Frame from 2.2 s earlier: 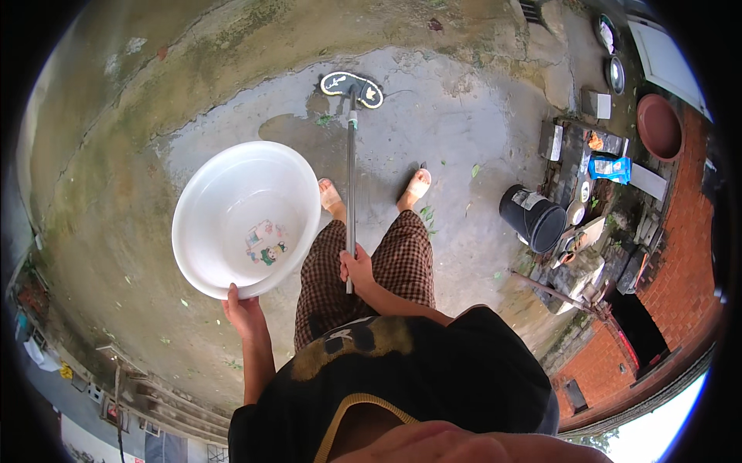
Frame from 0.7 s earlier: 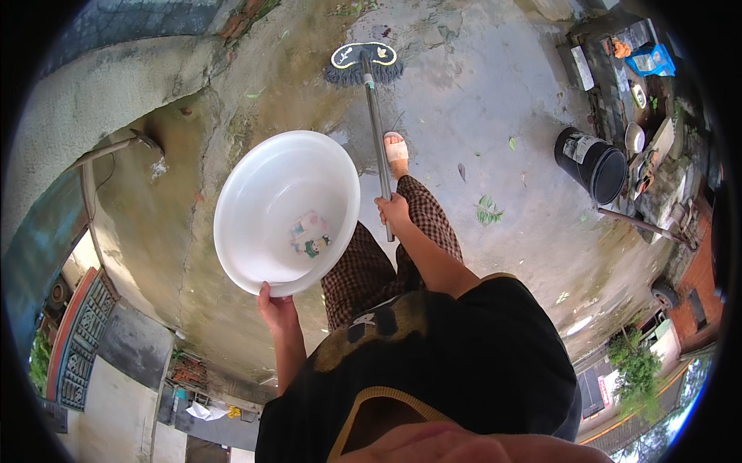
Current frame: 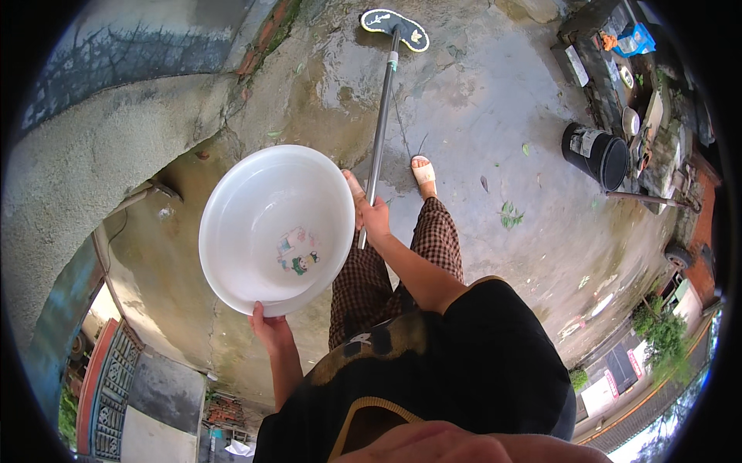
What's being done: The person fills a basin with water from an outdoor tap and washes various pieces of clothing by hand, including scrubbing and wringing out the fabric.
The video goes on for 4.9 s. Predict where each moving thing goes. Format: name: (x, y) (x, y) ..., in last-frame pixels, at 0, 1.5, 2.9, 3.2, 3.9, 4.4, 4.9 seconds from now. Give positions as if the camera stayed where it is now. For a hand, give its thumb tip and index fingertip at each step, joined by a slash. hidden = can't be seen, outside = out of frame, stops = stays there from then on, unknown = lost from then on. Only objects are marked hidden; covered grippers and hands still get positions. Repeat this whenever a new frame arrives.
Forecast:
white plastic basin: (277, 230) (370, 104) (398, 77) (402, 74) (484, 94) (563, 111) (602, 99)
flat mop with metal handle: (383, 116) outside outside outside (569, 233) (602, 278) (672, 231)
left hand: (258, 304)/(253, 294) (335, 171)/(327, 163) (374, 120)/(355, 114) (369, 124)/(353, 115) (438, 110)/(427, 97) (556, 117)/(545, 106) (601, 93)/(594, 92)
right hand: (359, 200)/(362, 203) (455, 27)/(459, 31) (483, 12)/(484, 17) (509, 63)/(511, 67) (519, 257)/(521, 264) (565, 283)/(566, 286) (637, 245)/(636, 247)

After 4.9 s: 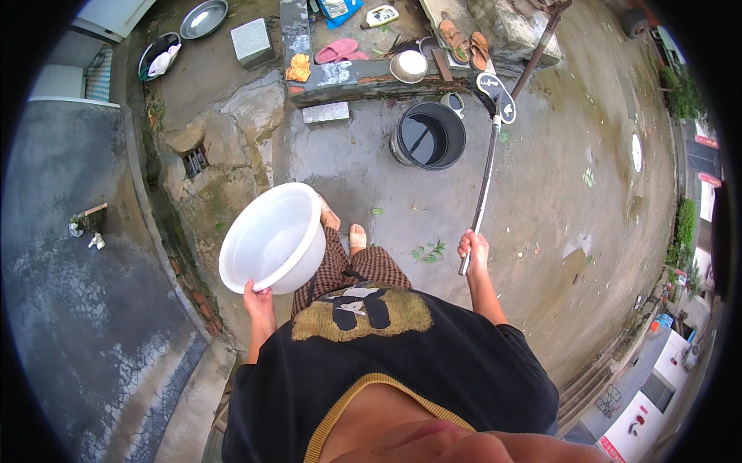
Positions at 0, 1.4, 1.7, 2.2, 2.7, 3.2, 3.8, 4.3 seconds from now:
white plastic basin: (272, 240) (229, 227) (200, 220) (157, 209) (146, 187) (134, 156) stops
flat mop with metal handle: (490, 162) (408, 40) (415, 53) stops
left hand: (248, 279)/(250, 276) (235, 269)/(237, 272) (212, 255)/(215, 258) (179, 230)/(183, 233) (168, 191)/(174, 193) (154, 149)/(160, 147) (151, 138)/(156, 137) (154, 137)/(159, 137)
right hand: (468, 231)/(469, 233) (409, 30)/(408, 28) (319, 53)/(316, 54) (126, 140)/(126, 142) (84, 220)/(78, 225) (97, 203)/(97, 205) (108, 212)/(110, 211) (108, 213)/(110, 212)

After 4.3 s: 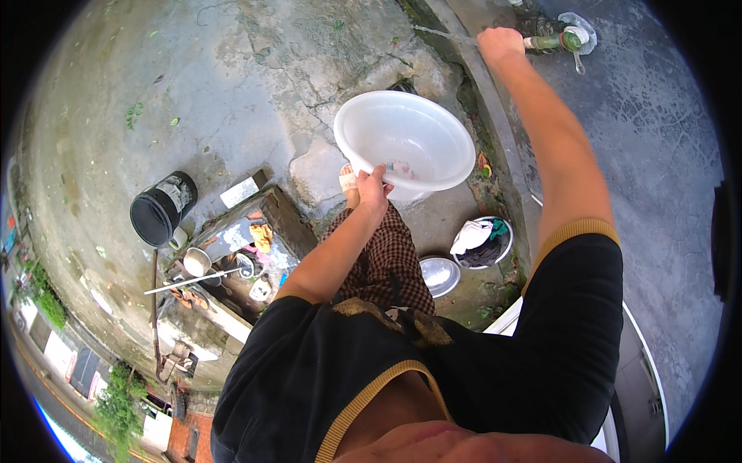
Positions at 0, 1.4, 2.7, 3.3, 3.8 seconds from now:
white plastic basin: (405, 144) (378, 116) (387, 99) (396, 122) (381, 154)
left hand: (383, 166)/(379, 164) (371, 132)/(368, 133) (384, 136)/(379, 130) (418, 163)/(418, 154) (325, 231)/(326, 225)
right hand: (490, 44)/(490, 46) (425, 167)/(423, 161) (428, 151)/(427, 147) (422, 162)/(419, 159) (446, 235)/(450, 227)

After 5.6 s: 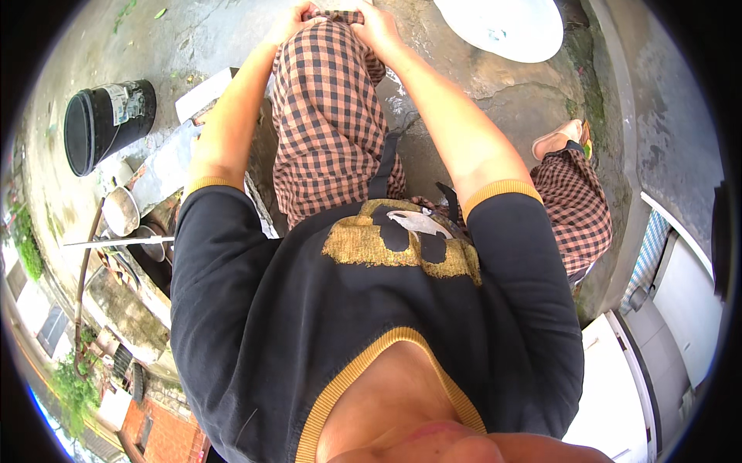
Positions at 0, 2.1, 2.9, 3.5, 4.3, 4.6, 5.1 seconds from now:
left hand: (324, 15)/(317, 13) (264, 24)/(262, 1) (569, 171)/(567, 161) (563, 173)/(580, 181) (536, 169)/(551, 168) (531, 178)/(552, 171) (526, 167)/(525, 150)
right hand: (356, 23)/(358, 3) (415, 74)/(414, 58) (578, 179)/(577, 172) (576, 206)/(582, 199) (548, 215)/(546, 203) (536, 224)/(535, 212) (537, 227)/(537, 215)

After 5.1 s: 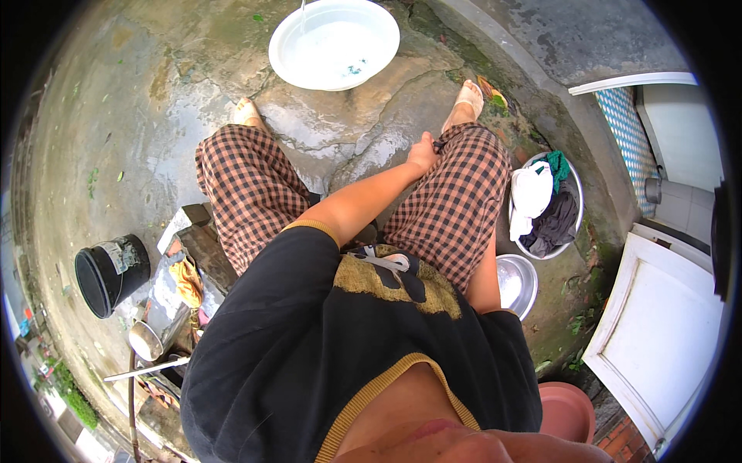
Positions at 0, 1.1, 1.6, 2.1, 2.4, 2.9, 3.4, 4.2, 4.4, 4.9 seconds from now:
bundle of white and pale pink clothes: (530, 196) (530, 196) (530, 196) (530, 196) (536, 199) (529, 180) (575, 206) outside (332, 13) (307, 47)
left hand: (438, 153)/(429, 140) (449, 100)/(449, 103) (400, 105)/(402, 100) (325, 103)/(327, 95) (338, 110)/(341, 100) (358, 135)/(366, 126) (382, 140)/(390, 132) (279, 90)/(287, 77) (279, 84)/(284, 74) (297, 95)/(298, 88)
right hand: (484, 193)/(477, 183) (509, 153)/(500, 147) (527, 156)/(525, 151) (568, 201)/(567, 197) (536, 202)/(542, 200) (512, 194)/(537, 194) (577, 222)/(591, 229) outside (361, 10)/outside (341, 86)/(343, 85)

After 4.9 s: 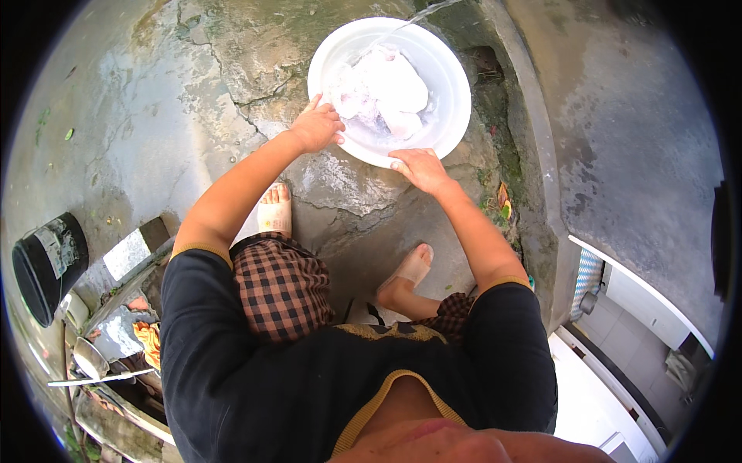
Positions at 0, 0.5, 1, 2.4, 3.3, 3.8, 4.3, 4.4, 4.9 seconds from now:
bundle of white and pale pink clothes: (380, 90) (380, 90) (379, 91) (410, 89) (378, 102) (394, 106) (396, 97) (400, 95) (395, 101)
left hand: (339, 143)/(341, 130) (340, 144)/(341, 132) (340, 143)/(345, 128) (383, 79)/(378, 76) (408, 158)/(406, 146) (394, 138)/(391, 126) (390, 140)/(387, 132) (386, 147)/(384, 132) (388, 143)/(381, 129)
right hand: (395, 163)/(392, 155) (398, 143)/(396, 135) (360, 122)/(359, 98) (455, 70)/(460, 71) (397, 97)/(401, 86) (388, 117)/(386, 116) (338, 64)/(334, 66) (328, 52)/(324, 52) (381, 83)/(382, 72)

